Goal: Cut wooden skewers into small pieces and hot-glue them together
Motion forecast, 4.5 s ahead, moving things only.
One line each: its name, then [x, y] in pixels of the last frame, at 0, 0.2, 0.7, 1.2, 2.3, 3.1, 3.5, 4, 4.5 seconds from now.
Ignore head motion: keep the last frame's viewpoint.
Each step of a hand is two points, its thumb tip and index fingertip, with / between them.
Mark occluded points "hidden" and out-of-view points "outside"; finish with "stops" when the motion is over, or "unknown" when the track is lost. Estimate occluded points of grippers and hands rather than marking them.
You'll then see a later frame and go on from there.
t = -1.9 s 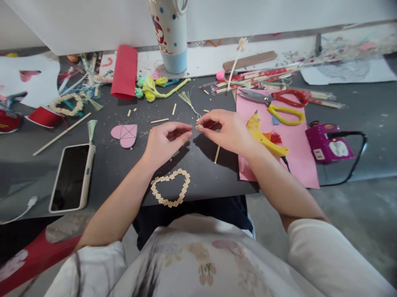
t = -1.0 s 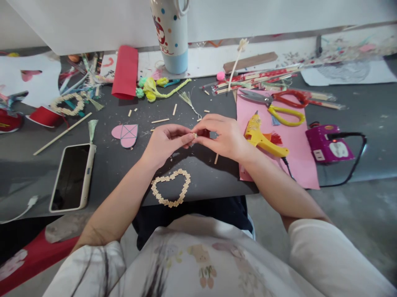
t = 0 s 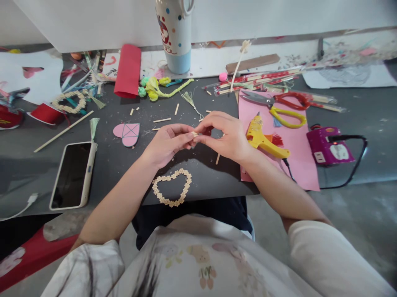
right hand: [196, 138]/[197, 134] [196, 136]/[200, 131] [199, 134]/[201, 130] [200, 132]/[199, 131] [200, 136]/[198, 134] [222, 113]/[220, 115] [262, 138]/[268, 132] [257, 150]/[268, 141] [261, 145]/[265, 138]

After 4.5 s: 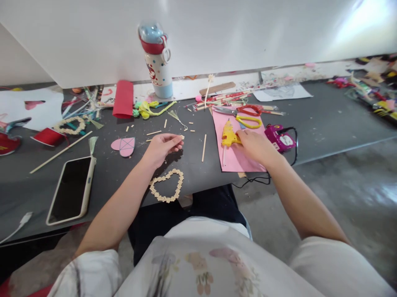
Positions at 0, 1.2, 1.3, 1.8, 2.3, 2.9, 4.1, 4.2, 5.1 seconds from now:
small bundle of glued skewer pieces: [182, 137] [177, 131] stops
yellow hot glue gun: [230, 137] [209, 131] [208, 132] [207, 133] [208, 134] [208, 135] [212, 137] [218, 138] [226, 126]
left hand: [184, 137]/[183, 140] [177, 130]/[179, 134] stops
right hand: [234, 143]/[236, 138] [209, 141]/[205, 149] [208, 142]/[205, 150] [207, 144]/[206, 154] [207, 145]/[208, 157] [207, 144]/[208, 157] [209, 146]/[206, 147] [214, 148]/[212, 145] [205, 132]/[202, 132]

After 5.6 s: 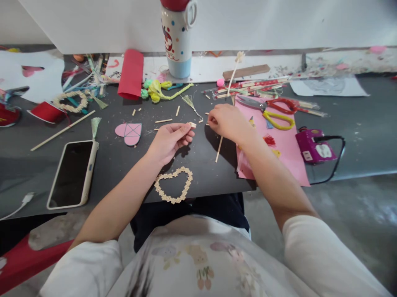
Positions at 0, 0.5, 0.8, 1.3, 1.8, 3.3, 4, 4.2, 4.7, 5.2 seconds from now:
short wooden skewer piece: [207, 125] [207, 123] [199, 120] [193, 122] [193, 124] [193, 123] [192, 123] [192, 123] hidden hidden
left hand: [193, 124]/[194, 129] [193, 124]/[194, 129] [193, 123]/[195, 129] [193, 123]/[194, 130] [195, 126]/[193, 131] [194, 124]/[194, 131] [195, 124]/[194, 131] [196, 124]/[194, 131] [197, 126]/[193, 130] [200, 129]/[193, 134]
right hand: [213, 120]/[212, 124] [213, 122]/[212, 125] [203, 122]/[203, 123] [197, 125]/[199, 127] [197, 127]/[198, 130] [199, 128]/[199, 128] [199, 128]/[199, 128] [199, 128]/[199, 129] [198, 129]/[195, 123] [199, 133]/[194, 130]

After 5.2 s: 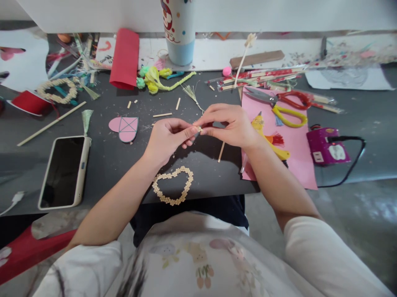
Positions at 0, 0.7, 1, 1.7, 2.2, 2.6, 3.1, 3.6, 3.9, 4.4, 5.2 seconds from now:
left hand: [203, 127]/[195, 132] [199, 121]/[196, 134] [198, 121]/[196, 135] [200, 127]/[196, 137] [199, 125]/[198, 128] [199, 128]/[197, 129] [200, 127]/[197, 128] [200, 127]/[197, 127] [200, 125]/[196, 123] [199, 127]/[198, 128] [195, 124]/[195, 129]
right hand: [201, 132]/[196, 128] [198, 131]/[193, 125] [196, 130]/[192, 128] [198, 132]/[193, 128] [201, 130]/[196, 124] [202, 133]/[197, 127] [200, 132]/[196, 127] [204, 133]/[195, 124] [201, 130]/[195, 123] [201, 129]/[197, 124] [248, 112]/[244, 111]

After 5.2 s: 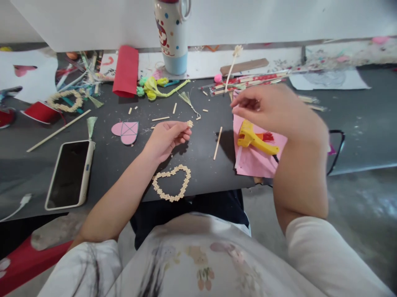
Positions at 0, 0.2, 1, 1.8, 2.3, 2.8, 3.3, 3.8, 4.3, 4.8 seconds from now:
yellow hot glue gun: [254, 139] [254, 139] [273, 120] [231, 146] [233, 145] [234, 145] [234, 146] [234, 147] [250, 143] [253, 136]
right hand: [236, 111]/[233, 111] [261, 136]/[268, 129] [262, 134]/[254, 141] [224, 160]/[216, 155] [225, 159]/[218, 158] [226, 159]/[223, 164] [227, 158]/[221, 160] [228, 159]/[219, 157] [247, 153]/[248, 143] [250, 140]/[250, 134]

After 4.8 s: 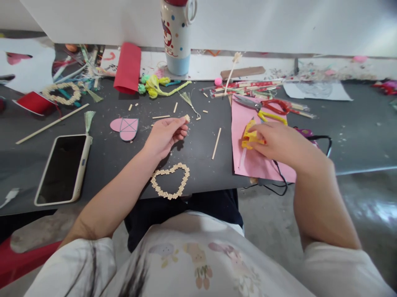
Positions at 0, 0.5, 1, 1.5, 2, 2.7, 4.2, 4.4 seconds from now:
short wooden skewer piece: [205, 111] [199, 113] [193, 114] [188, 115] [189, 117] hidden hidden hidden
left hand: [187, 118]/[189, 124] [187, 117]/[187, 124] [187, 118]/[188, 124] [187, 117]/[188, 124] [188, 117]/[189, 124] [190, 119]/[189, 124] [194, 124]/[192, 125] [195, 123]/[192, 127]
right hand: [247, 142]/[247, 136] [201, 118]/[199, 119] [196, 115]/[196, 116] [192, 117]/[192, 119] [193, 118]/[192, 120] [193, 120]/[191, 117] [194, 120]/[190, 121] [195, 119]/[193, 124]

